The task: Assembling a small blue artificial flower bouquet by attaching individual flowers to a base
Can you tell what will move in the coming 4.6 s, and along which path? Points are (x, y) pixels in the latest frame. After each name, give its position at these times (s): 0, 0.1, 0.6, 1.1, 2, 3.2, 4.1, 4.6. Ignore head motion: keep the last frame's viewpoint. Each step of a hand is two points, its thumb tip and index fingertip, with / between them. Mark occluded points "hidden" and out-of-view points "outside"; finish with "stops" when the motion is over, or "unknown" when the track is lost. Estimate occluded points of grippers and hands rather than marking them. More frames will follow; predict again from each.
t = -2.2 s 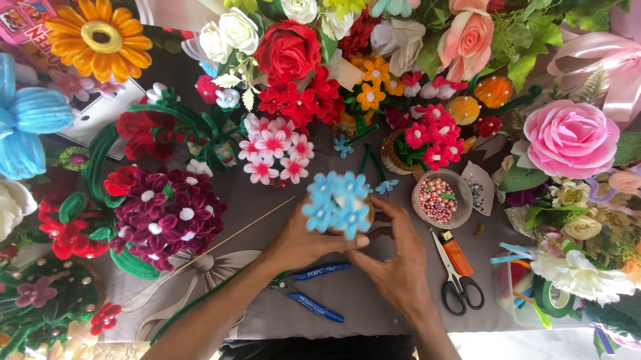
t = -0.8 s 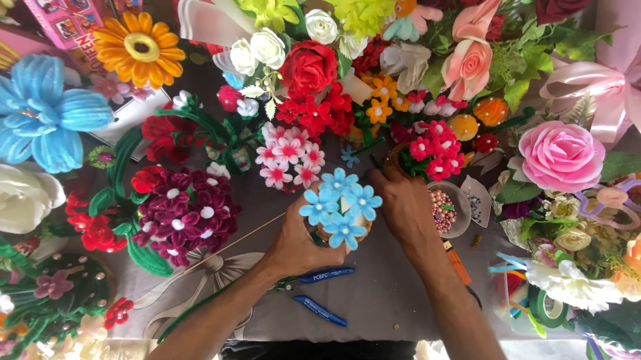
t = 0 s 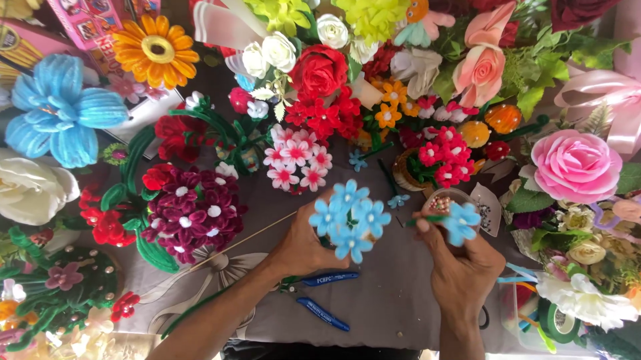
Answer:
blue pipe-cleaner flower with green stem: (453, 221) (457, 230) (412, 253) (403, 253) (400, 239) (394, 239) (390, 236) (385, 239)
left hand: (358, 254)/(362, 195) (362, 257)/(367, 206) (363, 257)/(371, 216) (366, 257)/(371, 212) (356, 257)/(365, 205) (362, 255)/(368, 211) (360, 251)/(357, 231) (361, 251)/(358, 231)
right hand: (423, 223)/(425, 216) (417, 234)/(420, 229) (379, 245)/(392, 241) (375, 244)/(386, 241) (376, 242)/(381, 224) (371, 242)/(379, 229) (367, 238)/(373, 229) (364, 240)/(370, 235)

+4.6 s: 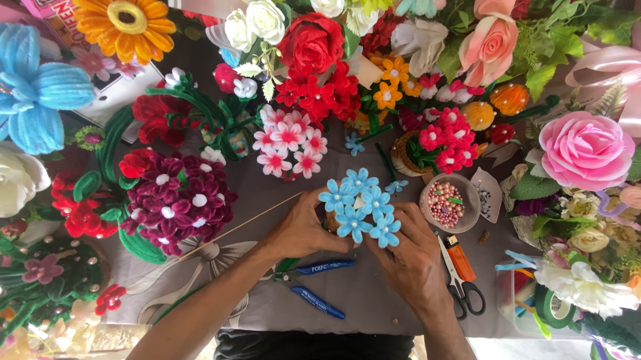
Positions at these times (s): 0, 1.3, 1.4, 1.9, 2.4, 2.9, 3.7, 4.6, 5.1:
blue pipe-cleaner flower with green stem: (384, 230) (386, 224) (386, 226) (387, 228) (385, 222) (383, 222) (388, 230) (384, 233) (380, 209)
left hand: (358, 241)/(354, 220) (357, 242)/(356, 218) (359, 242)/(357, 219) (360, 243)/(361, 213) (361, 242)/(359, 217) (359, 242)/(357, 217) (360, 245)/(364, 210) (355, 246)/(368, 206) (353, 238)/(347, 186)
right hand: (361, 230)/(368, 225) (365, 226)/(370, 224) (365, 229)/(374, 226) (367, 226)/(375, 230) (364, 223)/(372, 224) (361, 223)/(367, 221) (389, 229)/(387, 217) (391, 225)/(385, 215) (411, 215)/(399, 206)

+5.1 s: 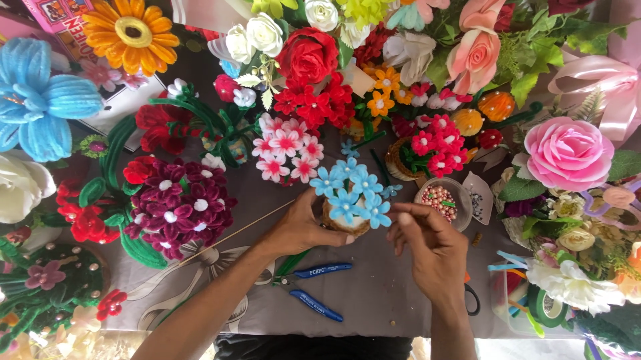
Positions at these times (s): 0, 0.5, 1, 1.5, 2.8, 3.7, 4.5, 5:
small woven basket of blue flowers: (348, 202) (343, 202) (337, 205) (346, 204) (363, 211) (359, 208) (353, 205) (347, 203)
blue pipe-cleaner flower with green stem: (375, 212) (351, 213) (345, 214) (336, 225) (372, 237) hidden hidden hidden
blue pipe-cleaner flower with green stem: (390, 187) (388, 187) (384, 193) (380, 223) hidden (381, 229) (381, 229) (385, 208)
left hand: (350, 240)/(343, 190) (336, 244)/(337, 209) (350, 256)/(354, 203) (339, 254)/(345, 214) (352, 252)/(361, 198) (352, 253)/(357, 201) (340, 249)/(346, 193) (336, 245)/(338, 200)
right hand: (404, 216)/(393, 208) (377, 190)/(396, 196) (378, 203)/(391, 209) (389, 222)/(387, 200) (371, 230)/(373, 241) (494, 203)/(491, 220) (397, 219)/(389, 213) (403, 214)/(403, 208)

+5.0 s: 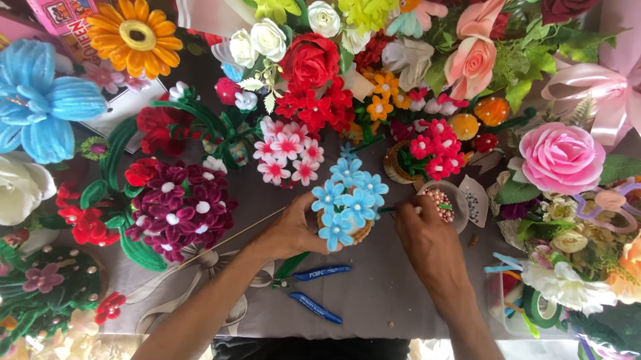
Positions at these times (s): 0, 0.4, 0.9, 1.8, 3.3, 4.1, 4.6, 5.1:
small woven basket of blue flowers: (347, 205) (347, 204) (349, 211) (357, 214) (361, 225) (365, 219) stops
blue pipe-cleaner flower with green stem: (384, 211) (443, 217) (416, 239) (421, 253) (437, 207) (403, 200) stops
left hand: (335, 247)/(338, 202) (334, 250)/(342, 204) (341, 258)/(342, 184) (359, 248)/(359, 192) (374, 249)/(353, 197) (374, 247)/(355, 204) (367, 238)/(351, 221) (360, 231)/(353, 234)
right hand: (401, 216)/(401, 211) (413, 237)/(417, 234) (374, 243)/(378, 236) (383, 237)/(393, 238) (402, 215)/(401, 215) (387, 246)/(387, 231) (375, 239)/(378, 233) (377, 239)/(377, 237)

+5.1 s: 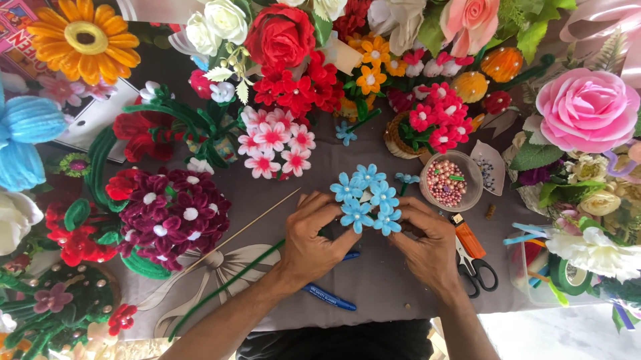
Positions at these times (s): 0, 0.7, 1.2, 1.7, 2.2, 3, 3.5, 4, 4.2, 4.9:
left hand: (362, 218)/(354, 222) (361, 214)/(353, 220) (368, 212)/(354, 218) (366, 211)/(354, 219) (369, 207)/(355, 221) (370, 208)/(359, 216) (371, 210)/(356, 216) (368, 211)/(358, 212) (360, 211)/(357, 207) (362, 210)/(357, 206)
right hand: (382, 224)/(382, 221) (376, 221)/(379, 217) (377, 223)/(378, 196) (386, 233)/(394, 181) (386, 211)/(390, 180) (393, 200)/(392, 183) (412, 216)/(423, 177) (385, 218)/(385, 211) (383, 211)/(381, 206) (382, 218)/(382, 212)

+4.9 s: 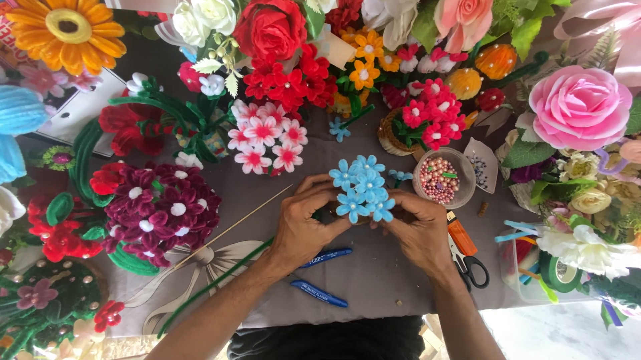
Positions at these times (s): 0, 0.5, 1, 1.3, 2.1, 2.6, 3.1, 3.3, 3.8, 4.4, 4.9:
small woven basket of blue flowers: (360, 191) (360, 190) (358, 190) (358, 190) (362, 194) (363, 195) (342, 195) (345, 202) (336, 192) (347, 195) (354, 192)
blue pipe-cleaner flower with green stem: (400, 178) (400, 178) (400, 178) (400, 178) (400, 178) (400, 178) (400, 178) (395, 183) (410, 195) (438, 223) (395, 223)
left hand: (354, 207)/(348, 203) (356, 207)/(350, 202) (360, 209)/(341, 174) (359, 208)/(342, 179) (360, 210)/(342, 175) (376, 229)/(352, 170) (362, 234)/(350, 219) (358, 240)/(343, 233) (347, 238)/(352, 198) (334, 242)/(335, 204) (334, 234)/(337, 184)
right hand: (374, 215)/(375, 209) (374, 207)/(376, 204) (375, 209)/(377, 204) (374, 207)/(375, 204) (373, 217)/(375, 204) (402, 217)/(402, 210) (387, 222)/(391, 227) (391, 222)/(388, 228) (399, 233)/(400, 241) (391, 233)/(392, 231) (371, 220)/(375, 213)

